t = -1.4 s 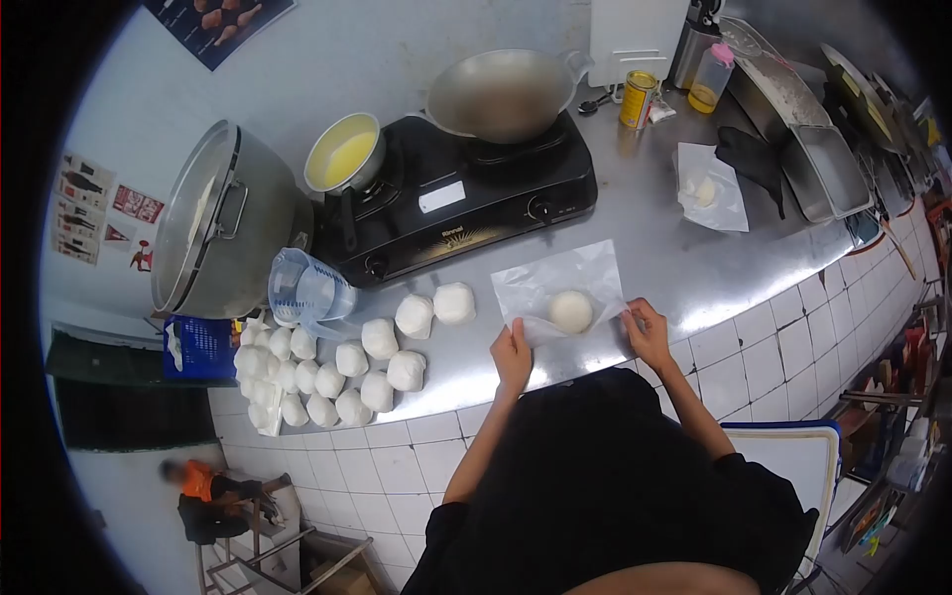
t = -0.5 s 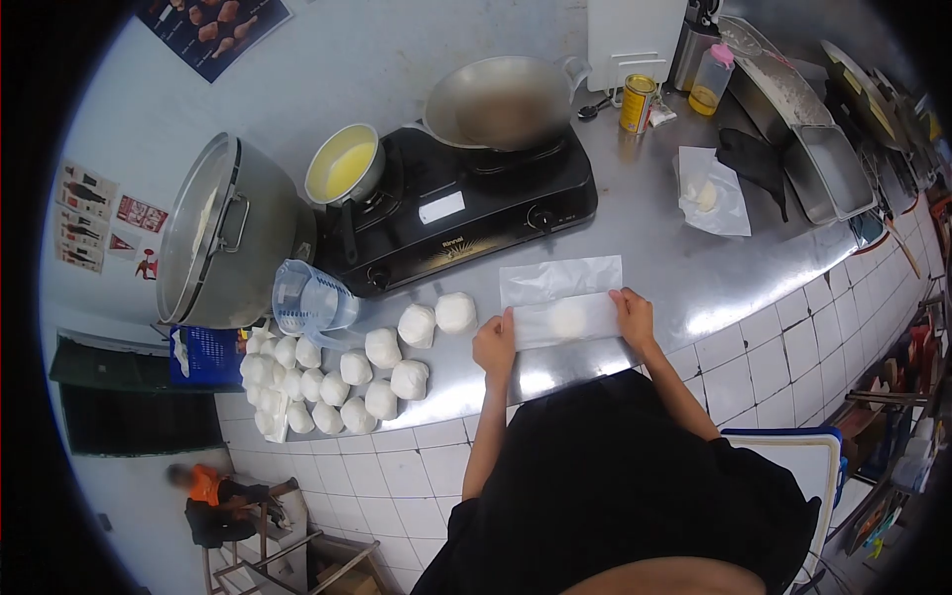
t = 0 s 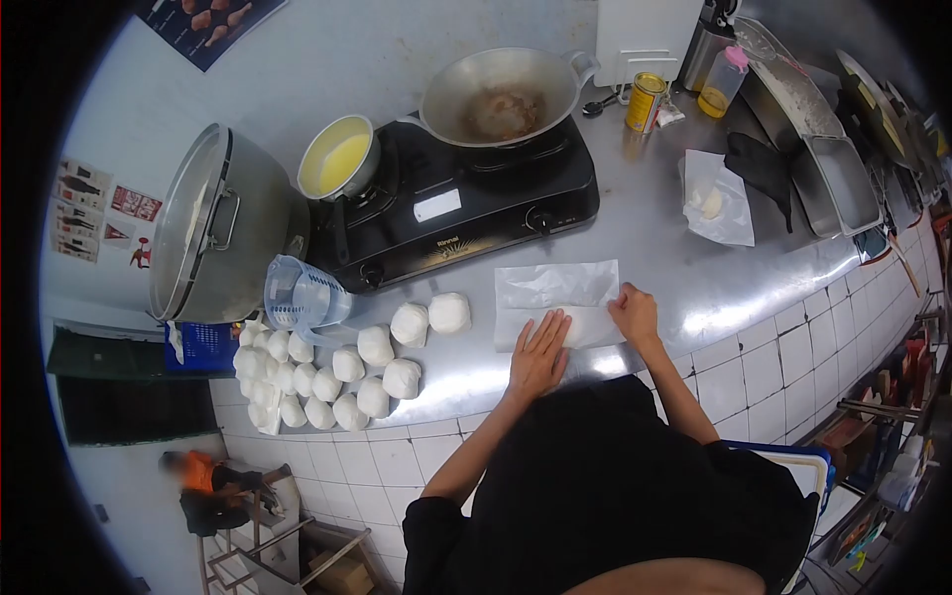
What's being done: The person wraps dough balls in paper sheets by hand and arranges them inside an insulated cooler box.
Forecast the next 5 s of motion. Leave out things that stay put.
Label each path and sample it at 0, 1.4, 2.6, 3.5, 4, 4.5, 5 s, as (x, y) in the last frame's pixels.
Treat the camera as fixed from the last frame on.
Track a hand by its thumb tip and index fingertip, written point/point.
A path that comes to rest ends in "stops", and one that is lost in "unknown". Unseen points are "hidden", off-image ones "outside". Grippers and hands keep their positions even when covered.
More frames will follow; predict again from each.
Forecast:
paper-wrapped dough ball: (564, 326) (566, 333) (561, 322) (548, 340) (542, 323) (520, 334) (445, 375)
left hand: (564, 350)/(568, 319) (535, 336)/(539, 336) (534, 325)/(534, 320) (535, 327)/(531, 321) (521, 304)/(531, 313) (502, 307)/(518, 321) (434, 352)/(431, 354)
right hand: (608, 300)/(620, 300) (607, 340)/(595, 331) (583, 318)/(572, 295) (560, 342)/(541, 320) (555, 315)/(545, 294) (536, 332)/(521, 300) (679, 211)/(701, 197)

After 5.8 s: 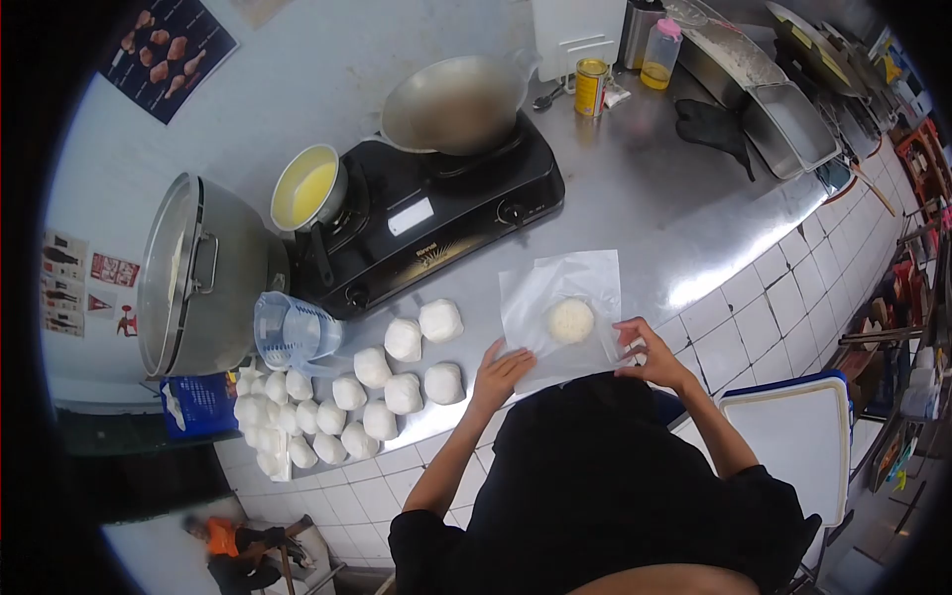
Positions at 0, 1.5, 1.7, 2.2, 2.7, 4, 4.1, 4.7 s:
left hand: (517, 369)/(533, 361) (512, 315)/(509, 325) (521, 320)/(515, 314) (576, 337)/(581, 311) (571, 330)/(580, 313) (539, 337)/(545, 330) (541, 336)/(546, 329) (544, 329)/(544, 317)
right hand: (622, 363)/(618, 338) (613, 298)/(619, 307) (618, 302)/(627, 313) (569, 272)/(567, 245) (579, 308)/(571, 289) (605, 327)/(597, 315) (608, 329)/(597, 317) (602, 324)/(588, 304)

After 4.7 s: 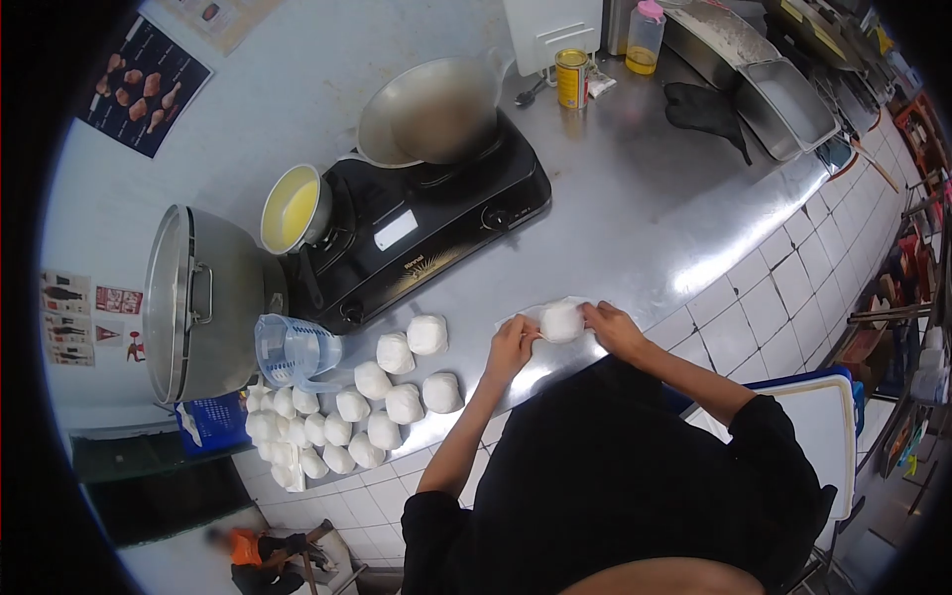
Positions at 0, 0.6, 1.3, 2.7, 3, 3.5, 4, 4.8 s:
paper-wrapped dough ball: (561, 321) (561, 317) (556, 320) (434, 396) (443, 390) (437, 374) (415, 332) (610, 471)
paper-wrapped dough ball: (427, 335) (427, 335) (427, 335) (427, 335) (427, 335) (427, 335) (410, 344) (596, 483)
left hand: (537, 334)/(536, 323) (534, 324)/(533, 315) (534, 322)/(532, 307) (402, 378)/(412, 372) (424, 381)/(427, 382) (416, 363)/(423, 357) (397, 311)/(421, 318) (611, 462)/(618, 450)
right hand: (597, 325)/(581, 306) (581, 312)/(564, 285) (574, 329)/(541, 300) (414, 391)/(427, 369) (430, 394)/(446, 369) (424, 367)/(448, 348) (404, 317)/(441, 304) (617, 494)/(647, 474)

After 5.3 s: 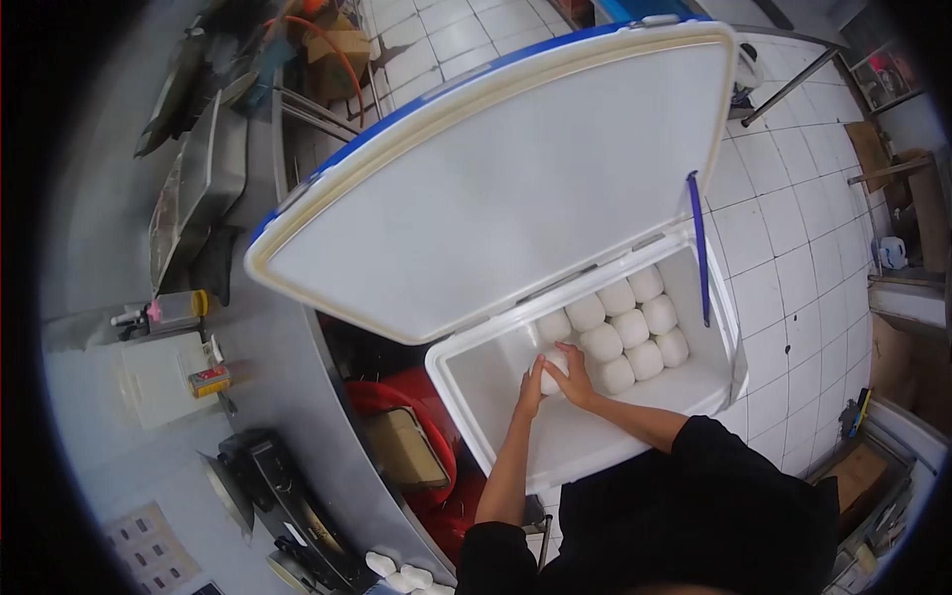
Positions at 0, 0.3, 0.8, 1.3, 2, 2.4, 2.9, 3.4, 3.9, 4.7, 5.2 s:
paper-wrapped dough ball: (454, 532) (454, 532) (454, 532) (454, 532) (424, 524) (420, 503) (434, 550) (448, 539) (470, 507) (577, 396) (580, 398)
paper-wrapped dough ball: (552, 369) (558, 361) (571, 353) hidden hidden hidden hidden hidden (563, 355) stops
paper-wrapped dough ball: (437, 588) (437, 588) (437, 588) (437, 588) (437, 588) (437, 588) (435, 586) (438, 587) (454, 569) (574, 402) (544, 415)
paper-wrapped dough ball: hidden hidden hidden hidden (470, 575) (455, 579) (455, 553) (454, 569) (472, 547) (578, 411) (558, 426)
left hand: (538, 356)/(548, 361) (552, 350)/(545, 346) (562, 340)/(542, 341) (518, 406)/(516, 387) outside outside outside/(429, 580) outside/(416, 591) (428, 581)/(424, 553) (573, 376)/(572, 376) (542, 418)/(547, 384)
right hand: (546, 364)/(558, 342) (563, 368)/(564, 342) (594, 377)/(589, 341) (583, 374)/(559, 350) (421, 586)/(387, 576) (410, 578)/(371, 565) outside outside/(414, 580) outside/(411, 581) (573, 369)/(592, 353) (565, 383)/(572, 373)

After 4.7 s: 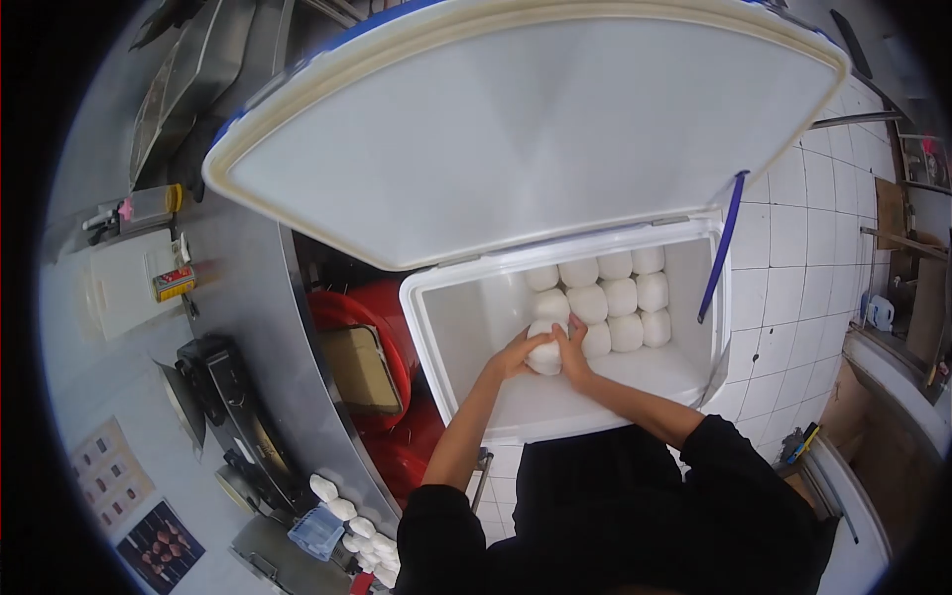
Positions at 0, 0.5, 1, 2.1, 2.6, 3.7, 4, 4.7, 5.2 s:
paper-wrapped dough ball: (546, 347) (550, 345) (589, 327) (548, 313) (559, 306) (555, 341) stops
paper-wrapped dough ball: (544, 357) (515, 366) (512, 359) (545, 342) (554, 340) hidden hidden hidden hidden
paper-wrapped dough ball: (544, 364) (525, 374) (529, 365) (545, 352) (554, 348) hidden hidden hidden hidden
left hand: (552, 333)/(549, 330) (515, 376)/(525, 338) (510, 363)/(515, 344) (559, 347)/(524, 322) (566, 342)/(553, 334) (545, 325)/(552, 331) (561, 342)/(542, 340) (540, 299)/(535, 283) (373, 544)/(367, 542)
right hand: (553, 324)/(574, 312) (544, 341)/(551, 330) (569, 319)/(591, 313) (551, 288)/(548, 289) (562, 278)/(554, 282) (550, 351)/(562, 304) (561, 353)/(555, 312) (551, 333)/(526, 298) (422, 406)/(408, 388)

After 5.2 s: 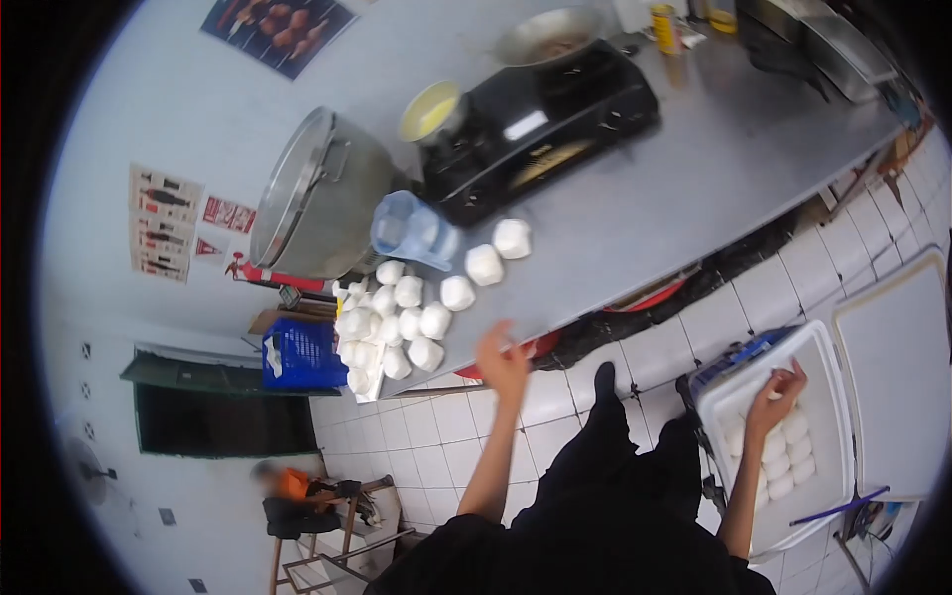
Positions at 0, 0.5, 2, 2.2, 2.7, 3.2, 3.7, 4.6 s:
paper-wrapped dough ball: (512, 238) (506, 232) (496, 267) (555, 281) (790, 400) (759, 379) (774, 393) (756, 376)
paper-wrapped dough ball: (483, 265) (483, 265) (494, 275) (549, 292) (787, 408) (776, 403) (767, 399) hidden
paper-wrapped dough ball: (457, 293) (467, 293) (491, 281) (546, 300) (782, 413) (770, 409) (761, 405) hidden
left hand: (508, 336)/(509, 327) (472, 286)/(453, 288) (461, 243)/(493, 251) (529, 257)/(556, 263) (800, 385)/(790, 373) (754, 346)/(754, 351) (783, 361)/(774, 369) (768, 383)/(750, 371)
right hand: (778, 373)/(793, 359) (493, 242)/(523, 210) (473, 246)/(513, 245) (533, 264)/(569, 259) (807, 396)/(802, 394) (781, 368)/(781, 372) (790, 391)/(804, 400) (778, 389)/(799, 381)

